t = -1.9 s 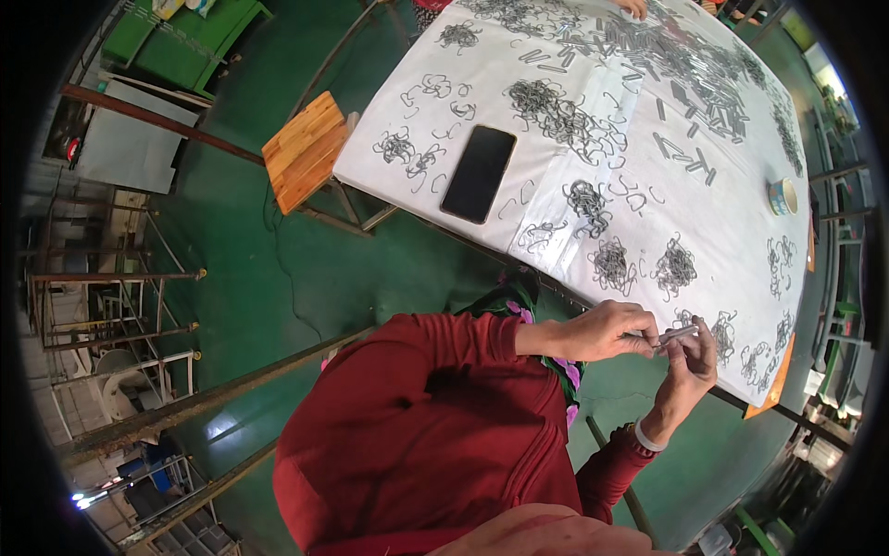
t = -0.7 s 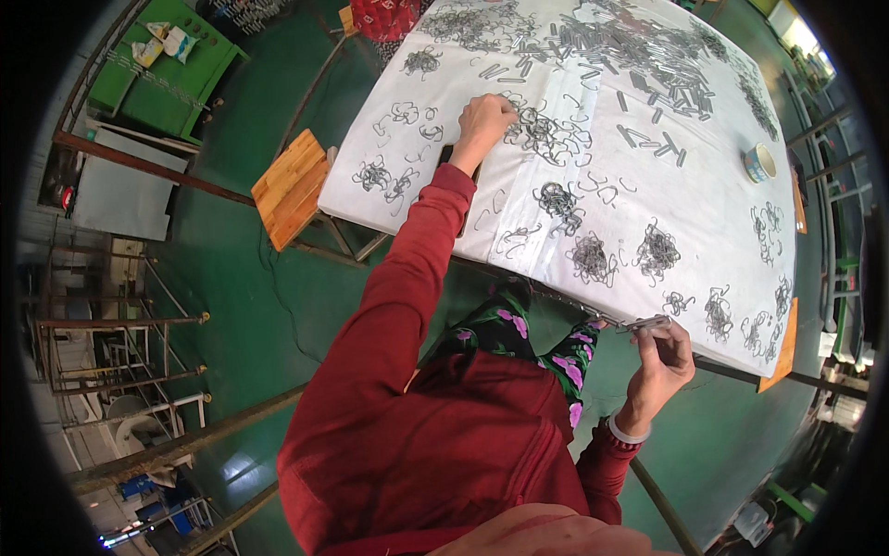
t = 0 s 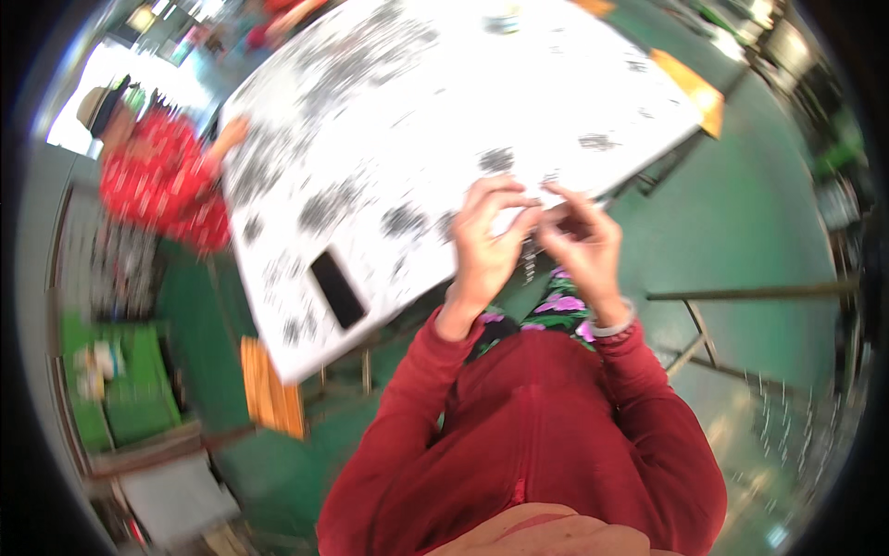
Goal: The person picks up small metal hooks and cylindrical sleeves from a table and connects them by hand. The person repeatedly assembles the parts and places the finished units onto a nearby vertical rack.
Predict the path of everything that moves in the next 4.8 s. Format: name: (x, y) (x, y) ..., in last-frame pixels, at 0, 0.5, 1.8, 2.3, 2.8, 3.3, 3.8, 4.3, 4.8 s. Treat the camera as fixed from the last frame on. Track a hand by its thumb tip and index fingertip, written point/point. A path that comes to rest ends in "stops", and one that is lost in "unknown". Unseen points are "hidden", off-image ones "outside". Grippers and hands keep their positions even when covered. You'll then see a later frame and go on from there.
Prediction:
chain of metal hooks and sleeves: (539, 227) (732, 240) hidden hidden hidden hidden hidden hidden hidden
left hand: (533, 212)/(527, 203) (724, 235)/(733, 216) (550, 224)/(552, 220) (548, 222)/(551, 218) (582, 271)/(585, 263) (345, 232)/(332, 238) (330, 194)/(325, 189) (305, 201)/(299, 205) (304, 198)/(303, 196)
right hand: (544, 228)/(545, 183) (715, 243)/(738, 234) unknown

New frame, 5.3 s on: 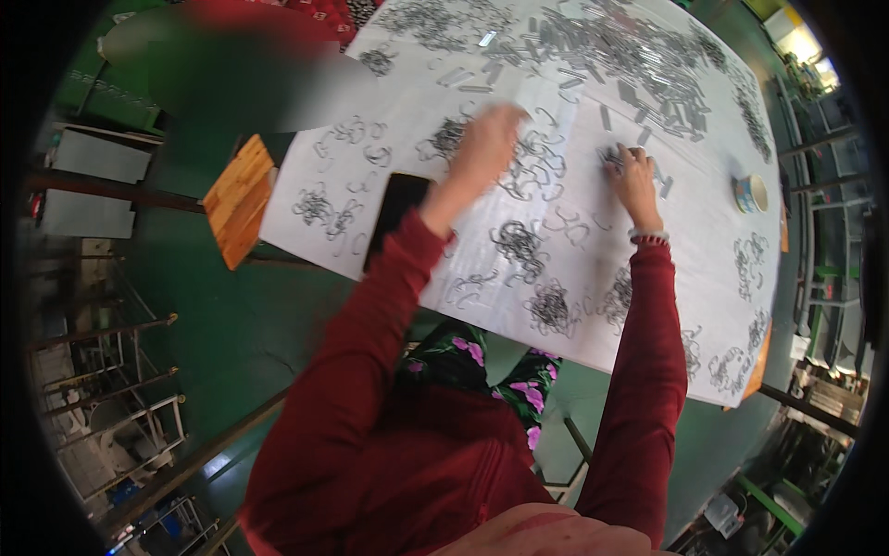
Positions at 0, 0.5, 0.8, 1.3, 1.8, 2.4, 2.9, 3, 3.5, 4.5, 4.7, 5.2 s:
chain of metal hooks and sleeves: hidden (598, 180) (576, 271) (580, 304) (561, 301) (607, 324) (616, 356) (617, 366) (606, 401) (587, 413) (564, 401) (554, 394)
left hand: (513, 124)/(517, 120) (526, 263)/(533, 259) (556, 289)/(561, 277) (577, 298)/(581, 293) (552, 303)/(557, 298) (574, 346)/(574, 330) (417, 139)/(415, 137) (415, 138)/(413, 137) (510, 184)/(510, 178) (585, 420)/(590, 414) (572, 414)/(576, 408) (562, 404)/(567, 397)
right hand: (613, 166)/(618, 151) (602, 193)/(604, 186) (578, 262)/(583, 247) (583, 311)/(613, 276) (609, 195)/(607, 182) (606, 333)/(618, 319) (617, 358)/(628, 356) (618, 369)/(630, 367) (603, 406)/(616, 403) (659, 363)/(660, 350) (668, 216)/(667, 212) (664, 236)/(665, 220)

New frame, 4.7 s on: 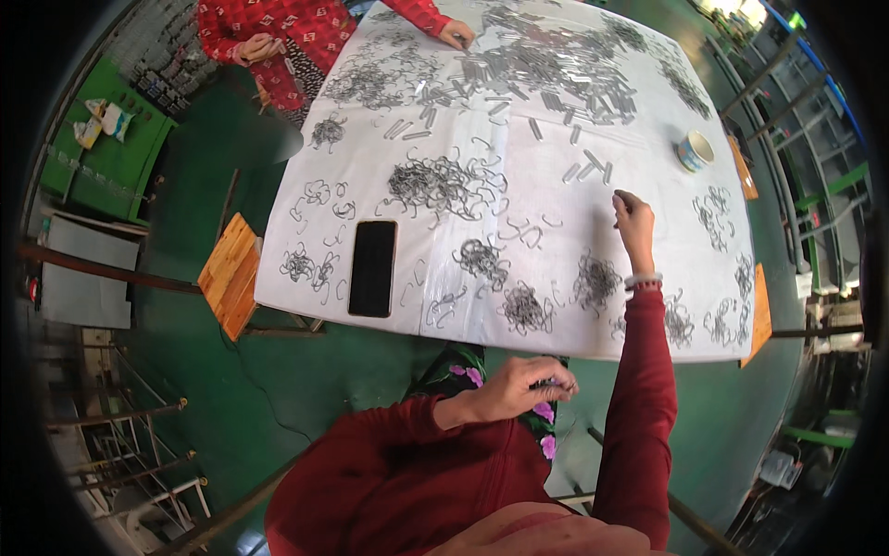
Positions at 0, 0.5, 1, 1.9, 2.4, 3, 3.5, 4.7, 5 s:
chain of metal hooks and sleeves: (553, 385) (542, 381) (600, 369) (575, 376) (588, 391) (563, 407) hidden (526, 387) (526, 395)
bunch of metal sleeves: hidden hidden hidden hidden hidden hidden (610, 115) (558, 192) (557, 198)
left hand: (564, 396)/(566, 389) (553, 390)/(556, 381) (579, 393)/(573, 377) (380, 189)/(383, 186) (577, 399)/(582, 390) (564, 413)/(570, 407) (531, 403)/(538, 399) (524, 405)/(527, 401) (524, 411)/(528, 404)
right hand: (617, 199)/(617, 196) (619, 218)/(616, 203) (606, 372)/(621, 355) (580, 384)/(591, 370) (583, 398)/(600, 381) (669, 360)/(686, 331) (631, 143)/(643, 132) (579, 204)/(572, 181) (593, 225)/(590, 215)

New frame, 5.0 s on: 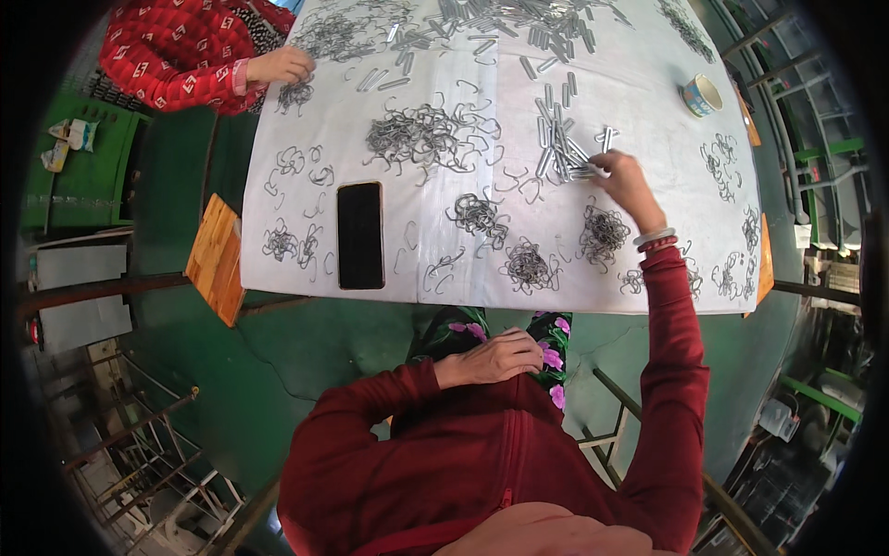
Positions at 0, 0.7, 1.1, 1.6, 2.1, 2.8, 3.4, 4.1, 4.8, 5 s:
chain of metal hooks and sleeves: (535, 356) (574, 341) (572, 353) (601, 345) (600, 359) (587, 345) (585, 347) (555, 349) (587, 346) (584, 339)
metal sleeve: (594, 170) (585, 201) (577, 181) hidden hidden hidden hidden hidden hidden hidden
left hand: (534, 373)/(537, 366) (554, 363)/(556, 357) (558, 347)/(560, 341) (577, 354)/(577, 348) (476, 173)/(474, 160) (488, 140)/(487, 137) (583, 349)/(583, 339) (558, 353)/(555, 345) (576, 350)/(575, 338) (571, 347)/(568, 335)
right hand: (597, 171)/(594, 160) (582, 212)/(581, 204) (577, 181)/(579, 165) (603, 350)/(615, 337) (603, 364)/(614, 357) (591, 355)/(599, 347) (580, 353)/(602, 326) (571, 155)/(571, 152) (599, 338)/(618, 309) (594, 338)/(608, 313)

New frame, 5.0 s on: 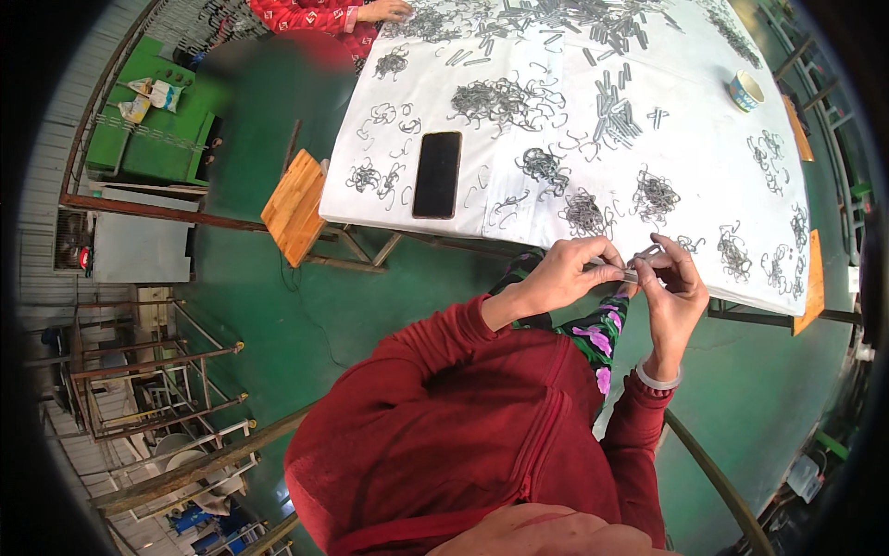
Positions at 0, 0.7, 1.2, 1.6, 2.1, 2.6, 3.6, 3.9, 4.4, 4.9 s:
chain of metal hooks and sleeves: (631, 267) (633, 271) (636, 283) (634, 286) (631, 287) (649, 281) (631, 281) (638, 282) (623, 276) (627, 269)
metal sleeve: hidden hidden hidden hidden hidden hidden hidden hidden (625, 139) (643, 172)
left hand: (618, 275)/(616, 265) (543, 174)/(556, 166) (500, 79)/(490, 74) (520, 82)/(507, 77) (515, 50)/(509, 47) (497, 88)/(490, 83) (632, 268)/(637, 262) (634, 280)/(633, 271) (622, 284)/(623, 277) (626, 276)/(626, 266)
right hand: (640, 266)/(653, 239) (634, 281)/(649, 262) (637, 291)/(653, 272) (635, 297)/(651, 278) (633, 296)/(647, 280) (649, 290)/(664, 275) (633, 286)/(640, 278) (634, 293)/(638, 293) (637, 152)/(637, 139) (646, 179)/(645, 157)

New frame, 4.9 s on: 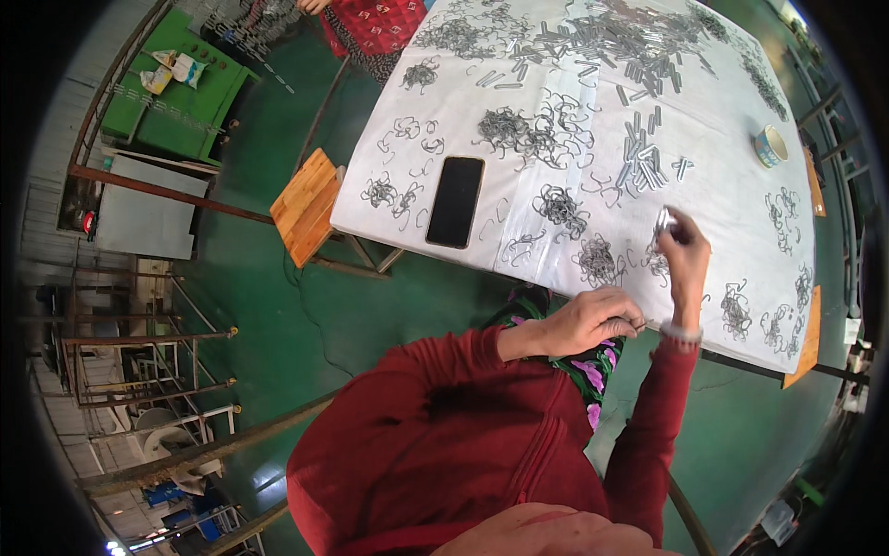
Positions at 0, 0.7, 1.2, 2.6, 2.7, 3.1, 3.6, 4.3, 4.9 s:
chain of metal hooks and sleeves: (633, 327) (665, 329) (667, 335) (644, 322) (641, 322) (636, 308) (670, 312) (670, 331) (674, 349)
metal sleeve: hidden hidden hidden (653, 181) (652, 167) (667, 209) hidden hidden hidden
left hand: (630, 333)/(632, 323) (622, 295)/(632, 273) (522, 109)/(518, 109) (640, 323)/(642, 321) (639, 325)/(641, 321) (638, 317)/(637, 313) (644, 324)/(645, 311) (523, 115)/(523, 109) (504, 120)/(505, 114)
right hand: (663, 234)/(665, 211) (667, 337)/(677, 325) (668, 339)/(678, 329) (659, 191)/(658, 186) (656, 181)/(654, 177) (669, 223)/(674, 200) (672, 322)/(688, 308) (672, 339)/(685, 330) (675, 358)/(691, 347)

